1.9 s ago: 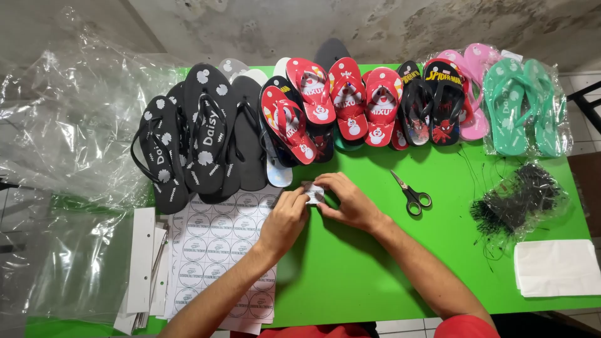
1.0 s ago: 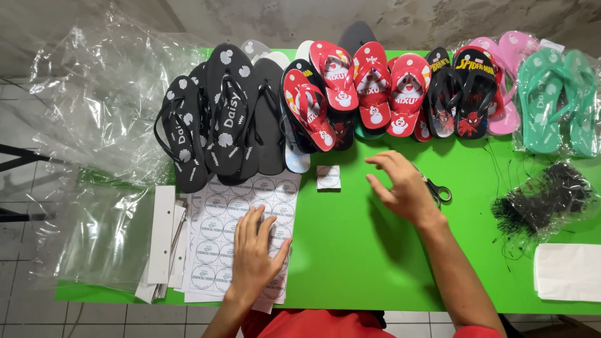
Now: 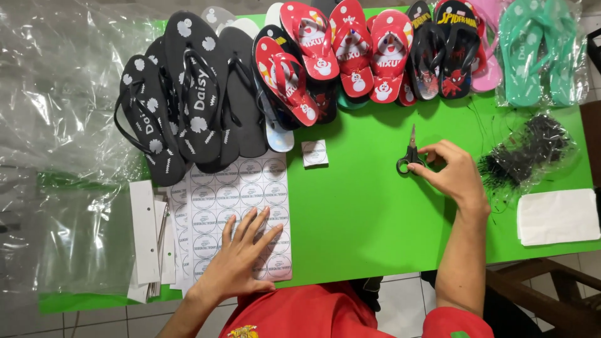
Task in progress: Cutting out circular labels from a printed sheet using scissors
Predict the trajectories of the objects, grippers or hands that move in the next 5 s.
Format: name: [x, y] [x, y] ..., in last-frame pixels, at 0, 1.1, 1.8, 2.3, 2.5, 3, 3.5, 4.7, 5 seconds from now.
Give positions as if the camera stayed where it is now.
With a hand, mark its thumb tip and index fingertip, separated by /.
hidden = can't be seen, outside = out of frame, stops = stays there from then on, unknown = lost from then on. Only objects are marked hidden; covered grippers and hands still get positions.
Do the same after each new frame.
black-handled scissors: [411, 154] [404, 162] [400, 162] [391, 166] [379, 171] [380, 179] [371, 199] [372, 162] [370, 162]
printed sheet of circular labels: [240, 216] [243, 221] [246, 215] [255, 229] [262, 223] [290, 212] [295, 206] [316, 231] [308, 232]
left hand: [277, 293]/[280, 224] [280, 270]/[277, 272] [280, 259]/[273, 265] [295, 254]/[287, 261] [297, 233]/[296, 238] [318, 205]/[318, 216] [328, 189]/[332, 204] [224, 193]/[239, 200] [230, 199]/[238, 207]
right hand: [410, 169]/[419, 155] [405, 174]/[410, 155] [403, 172]/[400, 154] [386, 185]/[380, 157] [371, 187]/[369, 168] [377, 197]/[370, 177] [351, 220]/[356, 188] [358, 179]/[358, 156] [355, 178]/[354, 159]

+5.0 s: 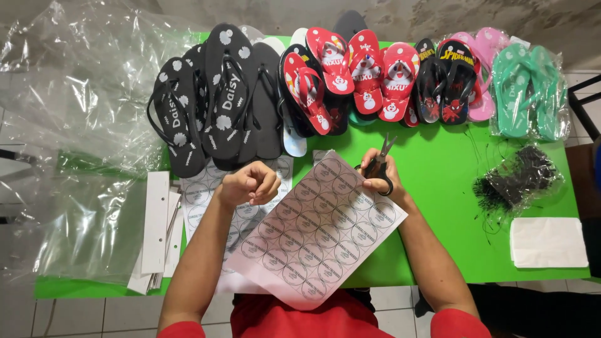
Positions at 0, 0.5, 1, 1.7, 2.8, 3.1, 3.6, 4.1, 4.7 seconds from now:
black-handled scissors: [379, 165] [385, 153] [394, 142] [410, 155] [409, 154] [406, 148] [405, 148] [396, 158] [418, 147]
printed sheet of circular labels: [316, 229] [319, 218] [326, 192] [334, 168] [332, 170] [333, 171] [333, 171] [313, 139] [308, 126]
left hand: [252, 184]/[256, 196] [275, 182]/[267, 183] [302, 175]/[302, 176] [297, 164]/[296, 167] [304, 155]/[301, 159] [307, 158]/[304, 161] [302, 169]/[302, 172] [280, 160]/[279, 168] [313, 198]/[313, 196]
right hand: [364, 182]/[363, 166] [366, 168]/[367, 153] [392, 146]/[372, 141] [382, 159]/[395, 152] [385, 153]/[399, 148] [382, 147]/[396, 141] [381, 143]/[394, 139] [368, 164]/[380, 150] [390, 149]/[404, 142]

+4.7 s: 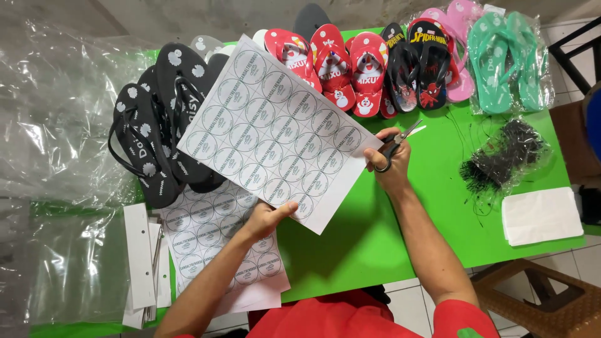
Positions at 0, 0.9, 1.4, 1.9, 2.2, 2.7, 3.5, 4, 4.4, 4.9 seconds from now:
black-handled scissors: [394, 144] [380, 150] [382, 150] [379, 150] [378, 143] [402, 145] [357, 209] [353, 187] stops
printed sheet of circular labels: [278, 134] [275, 128] [275, 132] [271, 131] [263, 132] [266, 133] [267, 131] [260, 119] [272, 126] [273, 128]
left hand: [294, 208]/[295, 205] [337, 173]/[338, 177] [327, 181]/[336, 192] [334, 180]/[337, 195] [328, 180]/[332, 195] [330, 183]/[332, 199] [340, 171]/[344, 185] [340, 158]/[338, 160] [348, 168]/[347, 161] [351, 165]/[349, 183]
right hand: [366, 149]/[380, 139] [353, 157]/[364, 143] [354, 156]/[368, 143] [354, 153]/[370, 144] [363, 148]/[368, 143] [376, 156]/[386, 140] [341, 230]/[347, 219] [339, 204]/[341, 195] stops

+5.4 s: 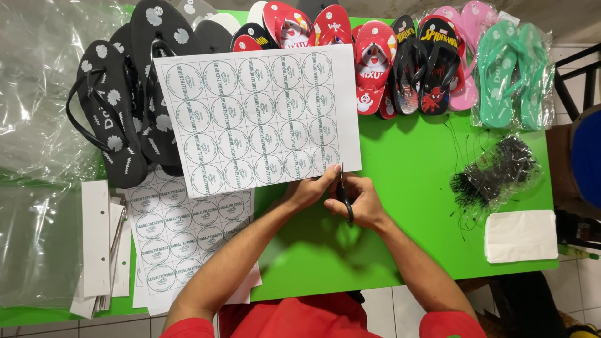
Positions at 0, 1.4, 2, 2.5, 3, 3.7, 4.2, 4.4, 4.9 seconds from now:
left hand: [345, 170]/[339, 170] [342, 174]/[336, 192] [341, 173]/[336, 191] [343, 174]/[337, 192] [341, 173]/[335, 193] [341, 174]/[336, 191] [344, 176]/[338, 189] [343, 174]/[339, 186] [345, 171]/[345, 180]

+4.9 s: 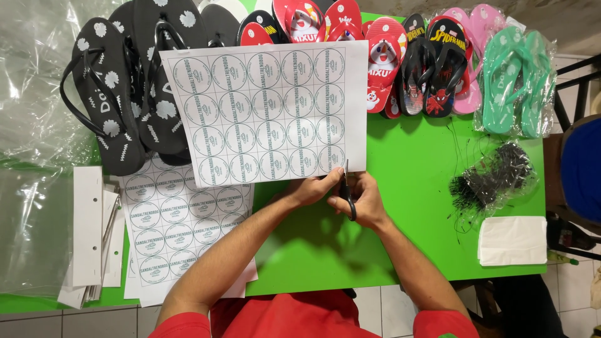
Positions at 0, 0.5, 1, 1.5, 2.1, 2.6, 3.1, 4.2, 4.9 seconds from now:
left hand: [349, 169]/[348, 178] [349, 173]/[348, 178] [350, 171]/[348, 180] [347, 171]/[346, 185] [346, 173]/[345, 188] [348, 172]/[346, 191] [340, 165]/[335, 179] [331, 156]/[328, 154] [333, 157]/[336, 171]

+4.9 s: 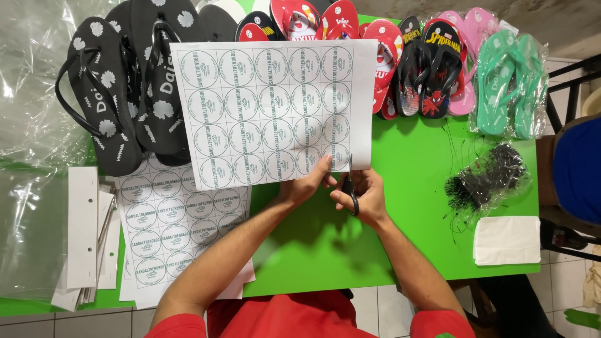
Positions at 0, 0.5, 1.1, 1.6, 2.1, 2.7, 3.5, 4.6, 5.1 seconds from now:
left hand: [331, 157]/[333, 171] [332, 159]/[331, 179] [331, 158]/[330, 180] [331, 158]/[330, 181] [332, 160]/[331, 180] [332, 161]/[332, 181] [333, 161]/[331, 181] [332, 160]/[327, 187] [332, 160]/[326, 187]
right hand: [328, 192]/[340, 177] [330, 193]/[342, 175] [332, 193]/[343, 175] [332, 192]/[343, 175] [332, 194]/[343, 175] [332, 194]/[349, 169] stops

